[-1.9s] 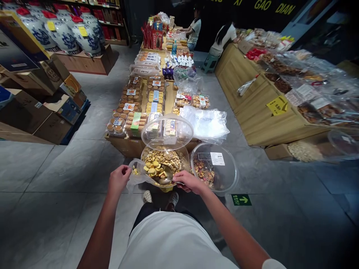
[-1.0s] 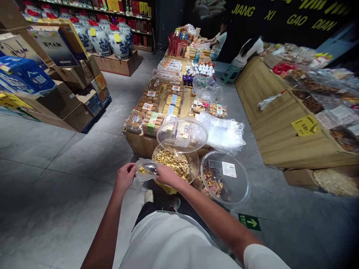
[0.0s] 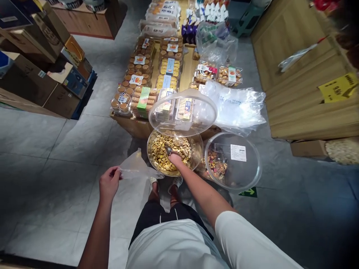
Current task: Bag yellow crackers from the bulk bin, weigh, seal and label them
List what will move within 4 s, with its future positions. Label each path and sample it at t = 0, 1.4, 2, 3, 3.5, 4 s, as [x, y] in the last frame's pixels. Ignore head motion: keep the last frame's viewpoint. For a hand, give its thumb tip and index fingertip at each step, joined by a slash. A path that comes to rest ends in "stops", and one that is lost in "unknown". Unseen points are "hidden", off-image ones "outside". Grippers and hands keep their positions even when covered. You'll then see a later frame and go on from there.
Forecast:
clear plastic bag of yellow crackers: [137, 168] [137, 168] [146, 168] [153, 172] [150, 169] [142, 169]
metal scoop: [169, 151] [166, 158] [174, 162] [160, 172] [173, 168] [171, 156]
left hand: [121, 169]/[121, 167] [121, 162]/[122, 161] [133, 161]/[137, 162] [141, 173]/[147, 153] [136, 171]/[139, 152] [128, 175]/[129, 156]
right hand: [170, 156]/[170, 156] [174, 164]/[177, 167] [183, 171]/[186, 175] [172, 179]/[174, 184] [188, 175]/[188, 177] [176, 161]/[176, 160]

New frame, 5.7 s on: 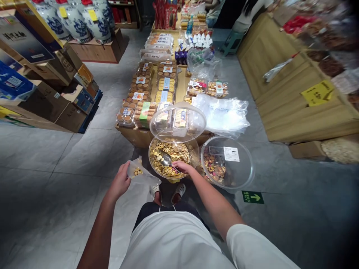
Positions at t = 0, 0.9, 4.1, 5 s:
clear plastic bag of yellow crackers: [141, 174] [156, 172] [140, 180] [154, 173]
metal scoop: [165, 159] [183, 173] hidden [163, 173]
left hand: [129, 177]/[131, 161] [148, 168]/[148, 152] [127, 177]/[128, 163] [146, 171]/[148, 153]
right hand: [171, 167]/[173, 167] [193, 181]/[194, 184] unknown

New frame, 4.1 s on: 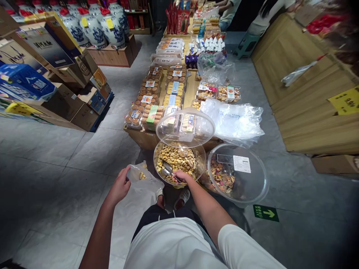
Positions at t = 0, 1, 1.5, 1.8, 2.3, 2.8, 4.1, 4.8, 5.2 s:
clear plastic bag of yellow crackers: [143, 184] [157, 179] [154, 179] [155, 179] [157, 181] [155, 182] [121, 189] [213, 229] outside
metal scoop: hidden [166, 180] [163, 178] [184, 176] [176, 165] [167, 168] [167, 168] hidden hidden
clear round bin lid: [185, 128] [185, 128] [185, 128] [185, 128] [185, 128] [185, 128] [178, 159] [179, 150] [179, 150]
left hand: [131, 180]/[132, 166] [149, 175]/[152, 157] [144, 178]/[147, 159] [143, 177]/[146, 162] [144, 179]/[147, 164] [144, 179]/[146, 165] [112, 178]/[119, 161] [212, 224]/[225, 198] outside

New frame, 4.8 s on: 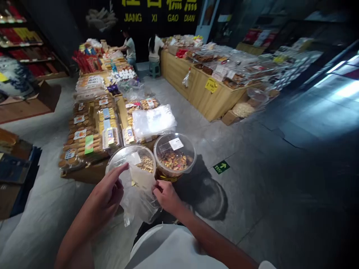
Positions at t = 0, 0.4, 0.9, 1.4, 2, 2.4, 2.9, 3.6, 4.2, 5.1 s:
clear plastic bag of yellow crackers: [138, 193] [255, 179] [302, 158] [330, 135] [358, 108] outside [355, 78] [309, 60] [274, 50] [252, 38]
left hand: [123, 187]/[129, 166] [245, 164]/[238, 154] [292, 140]/[293, 141] [320, 123]/[318, 124] [352, 102]/[350, 104] outside [349, 75]/[345, 77] [304, 58]/[303, 59] [272, 48]/[272, 48] [250, 36]/[250, 36]
right hand: [154, 189]/[157, 195] [278, 174]/[279, 179] [337, 162]/[333, 161] [358, 141]/[354, 140] outside outside outside [310, 58]/[309, 58] [276, 48]/[276, 49] [255, 37]/[254, 37]

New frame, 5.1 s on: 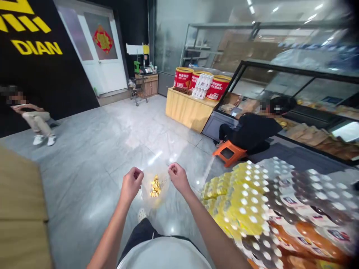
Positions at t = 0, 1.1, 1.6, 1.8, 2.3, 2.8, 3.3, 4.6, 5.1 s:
clear plastic bag of yellow crackers: [155, 188] [152, 93] [155, 81] [156, 78] [158, 71] [159, 68] [158, 64] [150, 58] [151, 57]
left hand: [143, 173]/[143, 176] [149, 82]/[148, 84] [152, 73]/[152, 75] [154, 70]/[153, 72] [156, 65]/[155, 66] [159, 62]/[159, 63] [158, 60]/[158, 60] [149, 52]/[149, 52] [151, 53]/[151, 54]
right hand: [170, 170]/[169, 171] [157, 85]/[157, 85] [159, 74]/[159, 74] [159, 71]/[159, 71] [161, 65]/[161, 66] [161, 63]/[160, 63] [159, 60]/[159, 60] [152, 51]/[151, 52] [154, 55]/[153, 55]

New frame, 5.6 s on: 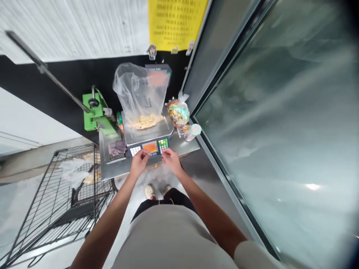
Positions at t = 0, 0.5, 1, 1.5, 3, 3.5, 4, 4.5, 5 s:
left hand: [150, 154]/[149, 155] [154, 161]/[153, 162] [160, 162]/[159, 162] [161, 161]/[161, 162] [166, 158]/[165, 161] [169, 156]/[167, 159] [176, 147]/[173, 150] stops
right hand: [163, 154]/[162, 153] [168, 162]/[166, 161] [166, 161]/[164, 152] [165, 162]/[164, 149] [169, 164]/[169, 152] [170, 159]/[170, 153] unknown

